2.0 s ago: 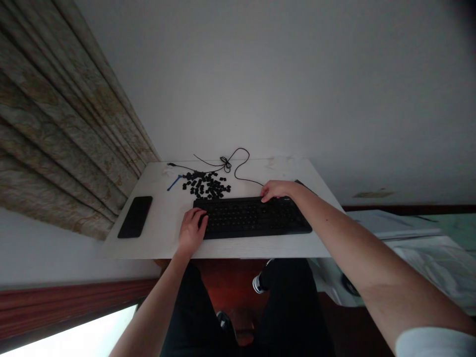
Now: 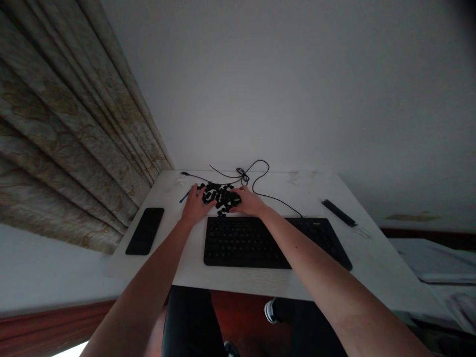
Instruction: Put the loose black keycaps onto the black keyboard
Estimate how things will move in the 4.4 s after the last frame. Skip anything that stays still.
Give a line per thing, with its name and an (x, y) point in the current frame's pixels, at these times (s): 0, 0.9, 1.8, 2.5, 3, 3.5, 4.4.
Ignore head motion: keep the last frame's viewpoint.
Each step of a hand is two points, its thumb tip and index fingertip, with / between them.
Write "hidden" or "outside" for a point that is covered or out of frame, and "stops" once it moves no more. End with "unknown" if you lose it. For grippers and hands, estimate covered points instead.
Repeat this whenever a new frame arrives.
black keycap: hidden hidden (207, 188) (243, 222) (250, 239) (214, 233) (207, 223)
left hand: (214, 202)/(206, 189) (205, 193)/(210, 191) (206, 193)/(208, 193) (239, 219)/(237, 214) (250, 238)/(246, 233) (215, 238)/(217, 234) (206, 234)/(208, 225)
right hand: (230, 212)/(230, 192) (233, 202)/(234, 193) (243, 198)/(244, 195) (245, 232)/(241, 216) (249, 243)/(249, 243) (233, 239)/(231, 240) (212, 225)/(211, 224)

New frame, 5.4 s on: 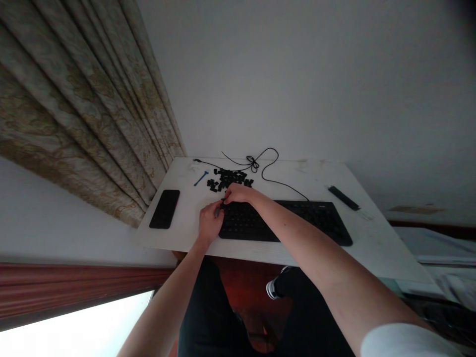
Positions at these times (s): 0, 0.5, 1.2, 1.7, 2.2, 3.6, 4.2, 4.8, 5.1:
black keycap: hidden hidden hidden (225, 184) (241, 191) (283, 212) (283, 215) (278, 219) (287, 208)
left hand: (222, 212)/(224, 202) (225, 210)/(228, 204) (218, 195)/(220, 189) (224, 188)/(226, 186) (240, 196)/(242, 189) (230, 219)/(234, 213) (223, 217)/(231, 211) stops
right hand: (226, 205)/(225, 202) (253, 186)/(252, 187) (267, 196)/(267, 198) (266, 197)/(268, 198) (267, 196)/(267, 198) (281, 214)/(280, 216) (281, 219)/(279, 220) (277, 221)/(276, 223) (285, 208)/(284, 211)

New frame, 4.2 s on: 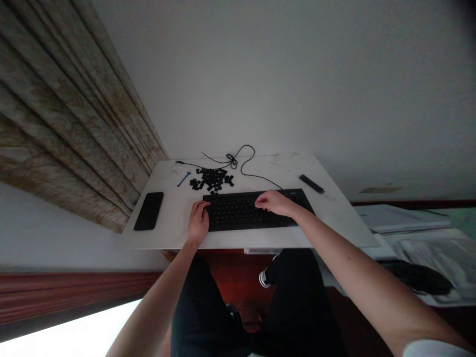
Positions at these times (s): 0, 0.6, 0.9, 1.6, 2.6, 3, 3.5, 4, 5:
right hand: (255, 207)/(254, 209) (253, 210)/(252, 212) (258, 198)/(258, 200) (258, 204)/(259, 206) (252, 207)/(253, 209) (253, 205)/(255, 209) (252, 206)/(251, 209) (253, 209)/(253, 210) (254, 212)/(257, 208)

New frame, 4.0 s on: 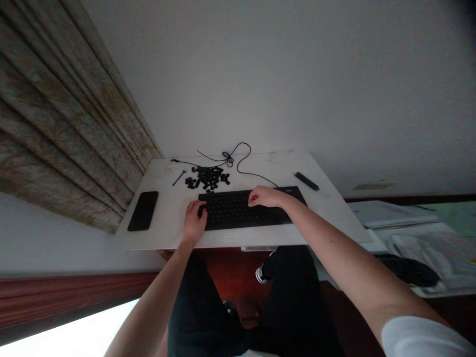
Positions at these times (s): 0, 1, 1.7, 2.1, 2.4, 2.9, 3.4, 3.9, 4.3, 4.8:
black keycap: hidden hidden hidden hidden (217, 180) (228, 183) (247, 204) (258, 217) (278, 194) (259, 199)
left hand: (203, 211)/(207, 205) (206, 209)/(208, 204) (202, 204)/(204, 198) (216, 189)/(218, 186) (220, 183)/(221, 183) (225, 182)/(232, 183) (247, 203)/(249, 209) (258, 216)/(261, 222) (214, 214)/(215, 207) (216, 214)/(216, 207)
right hand: (250, 207)/(250, 208) (250, 210)/(253, 206) (261, 188)/(264, 191) (269, 184)/(268, 190) (268, 185)/(269, 192) (262, 186)/(261, 189) (248, 205)/(244, 205) (259, 218)/(257, 220) (276, 194)/(276, 197) (258, 202)/(258, 204)

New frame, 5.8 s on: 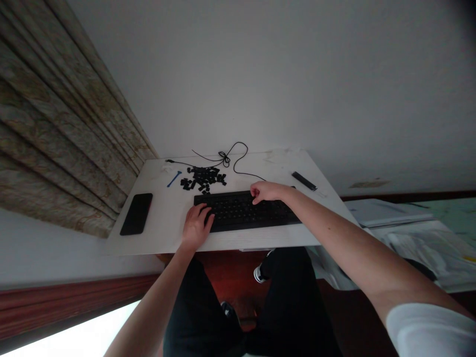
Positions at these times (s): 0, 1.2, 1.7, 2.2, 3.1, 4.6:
black keycap: hidden hidden hidden (206, 183) (225, 188) (289, 204)
left hand: (212, 216)/(212, 209) (199, 196)/(200, 189) (208, 188)/(211, 182) (207, 186)/(209, 182) (223, 188)/(222, 185) (200, 215)/(201, 211)
right hand: (254, 205)/(252, 200) (261, 190)/(266, 196) (267, 203)/(267, 206) (263, 200)/(263, 201) (248, 194)/(247, 195) (287, 206)/(287, 207)

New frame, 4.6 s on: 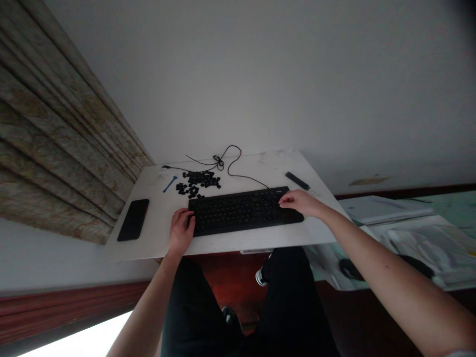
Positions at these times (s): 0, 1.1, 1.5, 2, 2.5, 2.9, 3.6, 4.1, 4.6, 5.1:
black keycap: hidden hidden hidden hidden hidden hidden hidden (189, 192) (194, 193) (211, 204)
left hand: (193, 218)/(194, 214) (194, 218)/(196, 215) (194, 218)/(196, 214) (194, 218)/(196, 214) (187, 210)/(190, 207) (183, 201)/(188, 194) (189, 196)/(192, 192) (190, 198)/(192, 197) (190, 190)/(196, 192) (211, 203)/(216, 203)
right hand: (279, 206)/(279, 207) (277, 206)/(276, 207) (277, 207)/(277, 207) (275, 209)/(281, 203) (264, 200)/(262, 202) (279, 204)/(281, 204) (251, 198)/(255, 201) (224, 203)/(226, 206) (208, 201)/(208, 198) (210, 206)/(207, 204)

